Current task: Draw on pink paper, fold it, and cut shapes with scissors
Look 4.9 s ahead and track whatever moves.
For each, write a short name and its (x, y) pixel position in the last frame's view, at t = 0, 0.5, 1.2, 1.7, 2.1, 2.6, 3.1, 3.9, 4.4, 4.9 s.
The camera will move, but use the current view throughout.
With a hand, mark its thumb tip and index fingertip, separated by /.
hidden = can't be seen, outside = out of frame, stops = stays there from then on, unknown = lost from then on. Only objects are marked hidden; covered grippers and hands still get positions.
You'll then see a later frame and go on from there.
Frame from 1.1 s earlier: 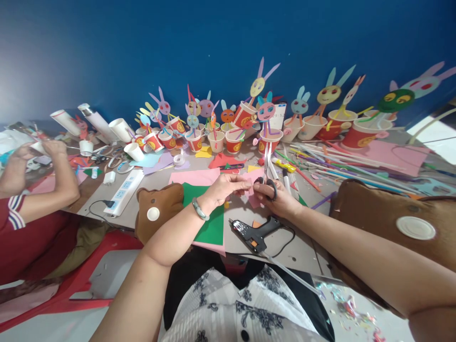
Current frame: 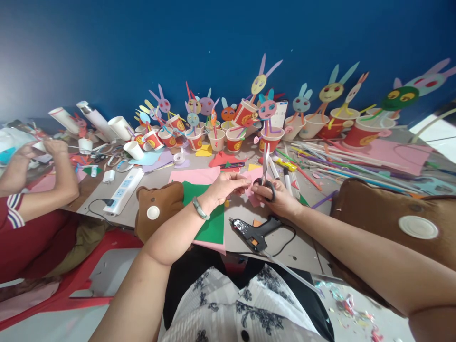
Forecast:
black-handled scissors: (264, 178) (266, 176) (262, 178) (254, 184) (253, 185) (253, 185) (253, 185) (252, 186) (261, 176) (263, 177)
small pink paper piece: (250, 190) (251, 189) (247, 185) (246, 182) (246, 182) (246, 182) (245, 182) (244, 182) (248, 188) (250, 191)
left hand: (254, 181)/(248, 184) (257, 186)/(251, 186) (252, 176)/(246, 179) (248, 173)/(243, 175) (249, 175)/(245, 176) (249, 174)/(245, 176) (248, 174)/(243, 177) (243, 174)/(239, 178) (250, 177)/(244, 180) (245, 165)/(247, 180)
right hand: (250, 187)/(259, 198) (252, 185)/(262, 196) (248, 187)/(257, 198) (243, 197)/(254, 200) (243, 198)/(252, 200) (243, 197)/(256, 201) (242, 196)/(257, 201) (242, 195)/(259, 203) (250, 184)/(257, 197) (249, 187)/(259, 198)

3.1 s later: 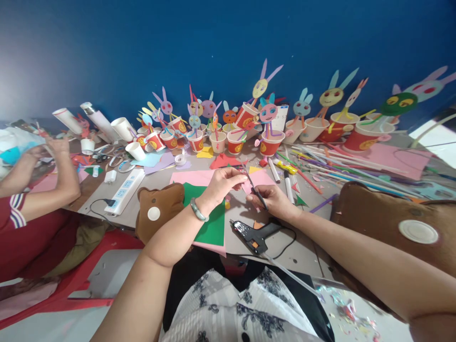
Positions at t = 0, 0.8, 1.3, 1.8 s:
black-handled scissors: (254, 187) (253, 188) (262, 178) (264, 179)
small pink paper piece: (246, 184) (245, 184) (249, 190) (251, 193)
left hand: (249, 176)/(244, 179) (244, 177)/(240, 180) (251, 179)/(245, 182) (246, 167)/(248, 182)
right hand: (243, 198)/(257, 204) (243, 197)/(260, 205) (251, 186)/(257, 199) (250, 189)/(259, 201)

